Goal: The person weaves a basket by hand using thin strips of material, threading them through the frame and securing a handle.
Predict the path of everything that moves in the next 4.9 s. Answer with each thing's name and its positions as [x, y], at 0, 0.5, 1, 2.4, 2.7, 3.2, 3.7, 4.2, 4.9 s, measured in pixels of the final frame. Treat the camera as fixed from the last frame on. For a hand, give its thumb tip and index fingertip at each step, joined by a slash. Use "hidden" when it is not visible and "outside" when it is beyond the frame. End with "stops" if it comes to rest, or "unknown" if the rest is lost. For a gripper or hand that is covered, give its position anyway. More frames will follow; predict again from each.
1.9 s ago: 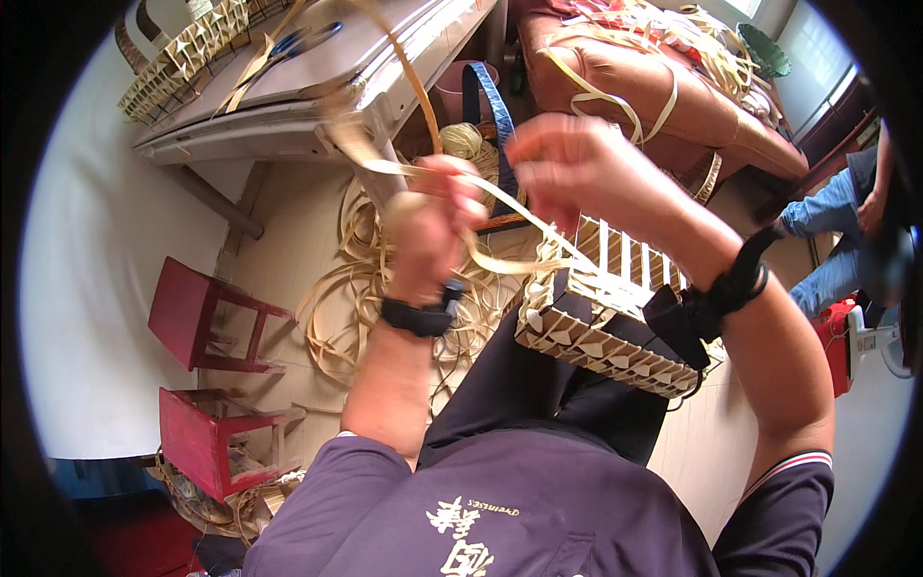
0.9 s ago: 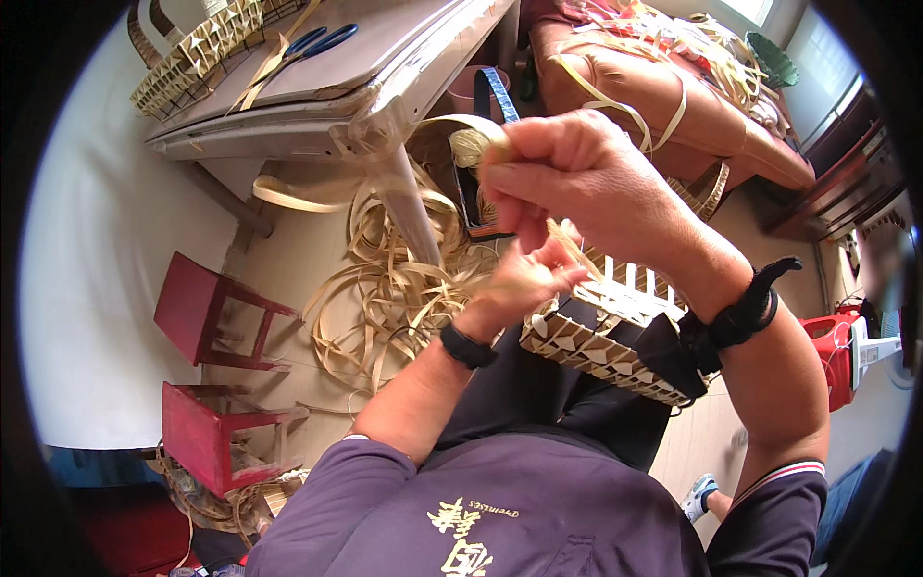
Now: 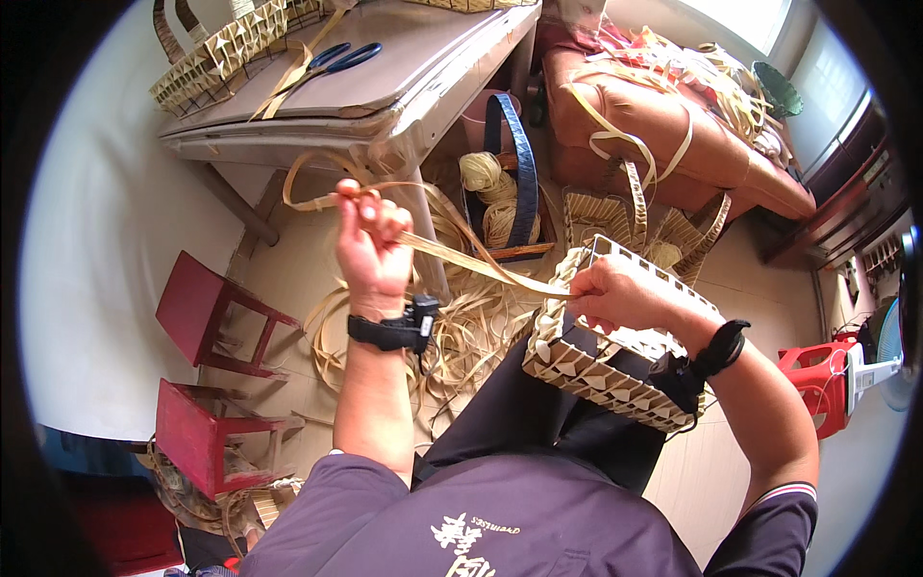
rectangular woven basket with wire frame: [620, 343] [639, 328] [635, 331] [625, 334] [613, 344] [614, 347] [615, 343] stops
long tan weaving strip: [425, 245] [470, 259] [498, 336] [573, 309] [582, 303] [582, 309] [577, 310] [571, 311] [602, 301]
left hand: [356, 208]/[366, 194] [411, 239]/[436, 245] [573, 295]/[566, 289] [587, 315]/[583, 328] [592, 326]/[573, 336] [600, 324]/[578, 320] [593, 336]/[582, 320] [588, 333]/[572, 320] [604, 312]/[600, 310]
right hand: [580, 310]/[586, 314] [690, 288]/[687, 281] [732, 376]/[712, 381] [657, 303]/[651, 298] [611, 308]/[606, 318] [614, 308]/[596, 316] [610, 316]/[609, 318] [617, 314]/[617, 322] [618, 305]/[635, 310]

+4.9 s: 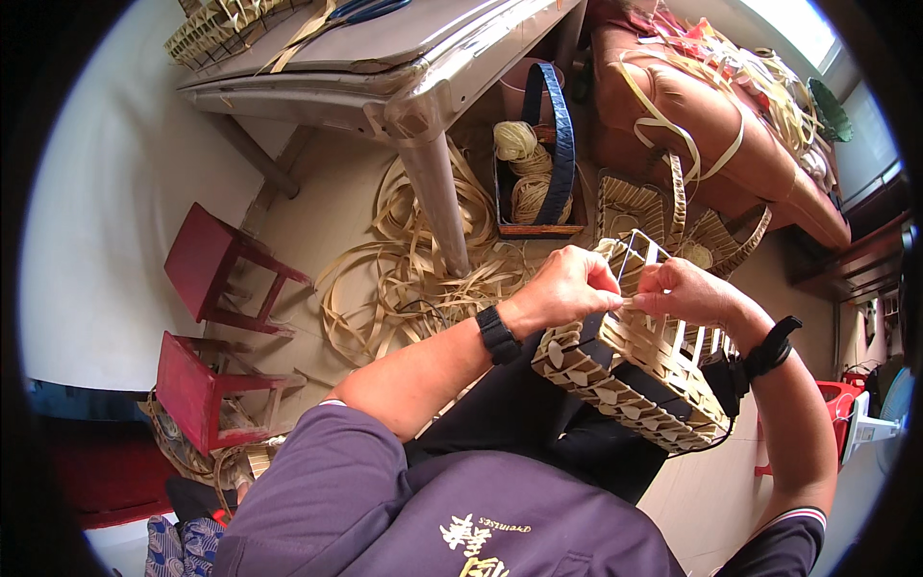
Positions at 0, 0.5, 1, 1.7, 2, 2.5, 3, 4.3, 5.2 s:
rectangular woven basket with wire frame: [635, 346] [638, 344] [644, 339] [637, 343] [635, 348] [631, 350] [631, 348] [648, 343] [666, 340]
long tan weaving strip: [626, 301] [627, 307] [728, 237] [572, 241] [573, 265] [571, 262] [569, 261] [605, 245] [692, 239]
left hand: [627, 314]/[622, 310] [627, 313]/[619, 305] [627, 266]/[625, 285] [583, 296]/[598, 307] [586, 301]/[599, 306] [562, 274]/[566, 262] [595, 342]/[620, 328] [599, 286]/[596, 283] [642, 333]/[641, 329]
right hand: [642, 309]/[659, 317] [657, 319]/[673, 321] [782, 215]/[788, 209] [636, 309]/[610, 300] [636, 314]/[609, 307] [632, 315]/[618, 316] [629, 312]/[612, 311] [630, 304]/[619, 294] [729, 282]/[727, 273]

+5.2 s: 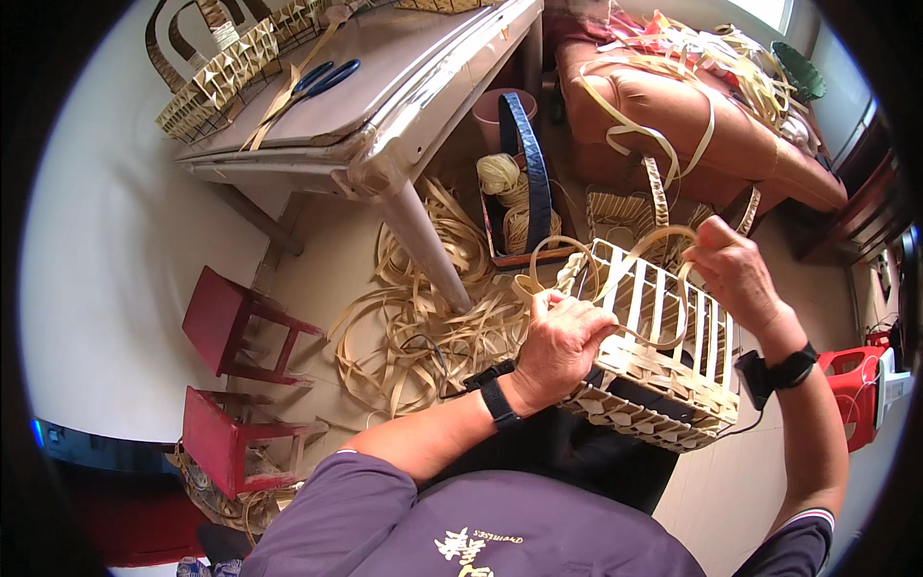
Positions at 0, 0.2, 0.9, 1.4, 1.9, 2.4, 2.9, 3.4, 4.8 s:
long tan weaving strip: [656, 242] [629, 294] [617, 309] [609, 297] [612, 290] [610, 296] [624, 301] [628, 306] [609, 251]
left hand: [622, 344]/[620, 340] [621, 346]/[619, 341] [619, 339]/[606, 344] [617, 336]/[605, 344] [612, 336]/[599, 347] [603, 331]/[591, 348] [611, 341]/[593, 344] [609, 329]/[601, 326] [622, 329]/[611, 327]
right hand: [704, 275]/[699, 268] [647, 310]/[635, 298] [643, 315]/[639, 311] [694, 350]/[693, 340] [685, 346]/[677, 345] [701, 326]/[695, 317] [744, 342]/[745, 343] [725, 360]/[727, 359] [665, 339]/[658, 327]

